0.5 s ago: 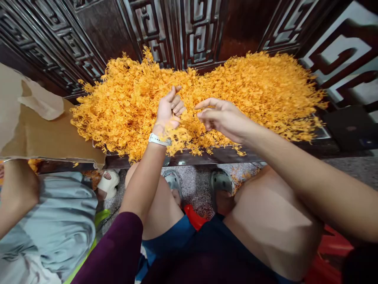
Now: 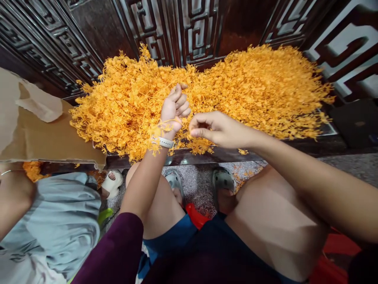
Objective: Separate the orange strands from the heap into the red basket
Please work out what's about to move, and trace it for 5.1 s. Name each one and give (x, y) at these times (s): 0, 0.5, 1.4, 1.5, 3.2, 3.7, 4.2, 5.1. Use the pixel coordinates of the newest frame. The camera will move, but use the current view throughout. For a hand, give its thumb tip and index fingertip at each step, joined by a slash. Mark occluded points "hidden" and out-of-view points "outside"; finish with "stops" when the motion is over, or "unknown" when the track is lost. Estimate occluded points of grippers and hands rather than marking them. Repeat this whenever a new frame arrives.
orange branching sprig: (165, 127) (171, 123) (132, 114) (142, 111) hidden (191, 101) (205, 112) (201, 102)
left hand: (170, 73)/(187, 87) (163, 71)/(182, 79) (111, 79)/(120, 74) (122, 78)/(131, 68) unknown
right hand: (187, 135)/(196, 136) (192, 152)/(206, 150) (198, 106)/(200, 93) (210, 87)/(216, 76) (201, 96)/(200, 112) (210, 96)/(219, 94) (238, 77)/(245, 69) (226, 89)/(228, 91)

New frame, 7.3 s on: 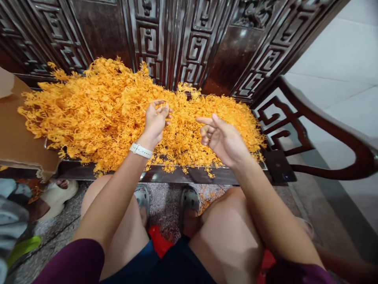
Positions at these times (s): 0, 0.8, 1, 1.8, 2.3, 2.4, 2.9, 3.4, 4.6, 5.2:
orange branching sprig: (165, 114) (196, 125) (194, 123) (185, 119) (179, 115) (185, 118) (183, 121) (160, 105) (152, 101) (162, 125)
left hand: (171, 104)/(163, 104) (206, 127)/(198, 128) unknown
right hand: (210, 115)/(199, 122) (223, 108)/(212, 128) (197, 143)/(199, 158) (214, 110)/(208, 119) (198, 127)/(198, 132) (205, 116)/(203, 121) (196, 130)/(201, 135) (222, 109)/(215, 118) (178, 208)/(175, 207) (219, 106)/(216, 120)

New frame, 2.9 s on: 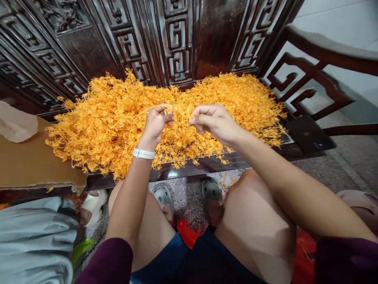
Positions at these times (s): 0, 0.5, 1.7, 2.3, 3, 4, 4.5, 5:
orange branching sprig: (175, 114) (151, 105) (144, 103) (159, 123) (169, 133) (133, 108) (158, 123) (174, 132)
left hand: (173, 112)/(171, 110) (162, 104)/(162, 106) (152, 103)/(154, 105) (168, 105)/(169, 106) (166, 114)/(177, 105) (132, 89)/(138, 87) (149, 114)/(150, 96) (162, 120)/(165, 111)
right hand: (188, 119)/(194, 123) (205, 89)/(203, 101) (177, 199)/(178, 199) (206, 87)/(209, 103) (183, 108)/(196, 121) (212, 165)/(213, 162) (192, 101)/(191, 105) (176, 121)/(179, 121)

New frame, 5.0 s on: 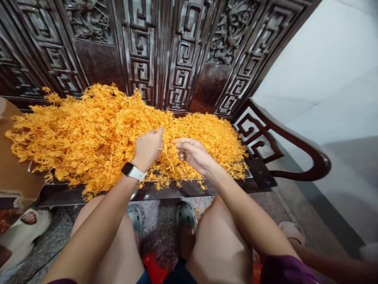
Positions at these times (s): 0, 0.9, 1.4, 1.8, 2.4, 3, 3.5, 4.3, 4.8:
orange branching sprig: (165, 151) (157, 140) (138, 131) (152, 139) (141, 131) (169, 149) (150, 144) (158, 151) (155, 148)
left hand: (158, 138)/(162, 131) (159, 122)/(161, 123) (134, 111)/(141, 106) (141, 114)/(152, 117) (132, 115)/(137, 120) (165, 122)/(170, 131) (145, 116)/(149, 124) (152, 123)/(155, 129) (147, 119)/(150, 125)
right hand: (175, 143)/(176, 144) (154, 180)/(161, 163) (216, 120)/(196, 125) (153, 158)/(164, 164) outside (169, 151)/(176, 157) (197, 142)/(182, 157) (168, 161)/(178, 166) (161, 159)/(169, 165)

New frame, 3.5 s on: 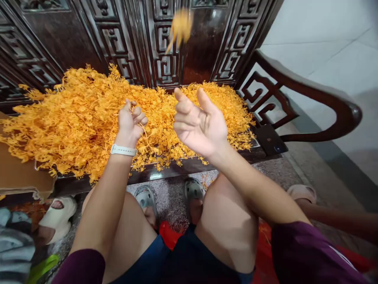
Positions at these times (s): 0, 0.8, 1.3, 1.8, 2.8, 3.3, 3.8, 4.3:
orange branching sprig: (141, 126) (150, 133) (146, 130) (111, 116) (129, 123) (121, 118) (124, 122) (136, 126)
left hand: (128, 96)/(134, 105) (137, 103)/(140, 108) (131, 99)/(133, 105) (95, 100)/(94, 104) (104, 101)/(105, 102) (96, 95)/(108, 89) (106, 97)/(113, 102) (108, 94)/(126, 101)
right hand: (175, 111)/(166, 133) (159, 141)/(170, 144) (149, 139)/(161, 145) (176, 125)/(161, 136) (134, 170)/(148, 173) (174, 91)/(177, 105) (181, 96)/(182, 100) (130, 140)/(142, 152)

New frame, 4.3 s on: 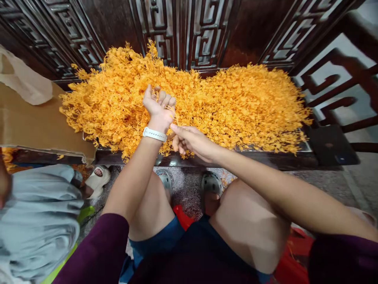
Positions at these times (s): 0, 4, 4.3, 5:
right hand: (169, 125)/(176, 139) (176, 171)/(167, 149) (158, 99)/(155, 90) (162, 65)/(165, 72)

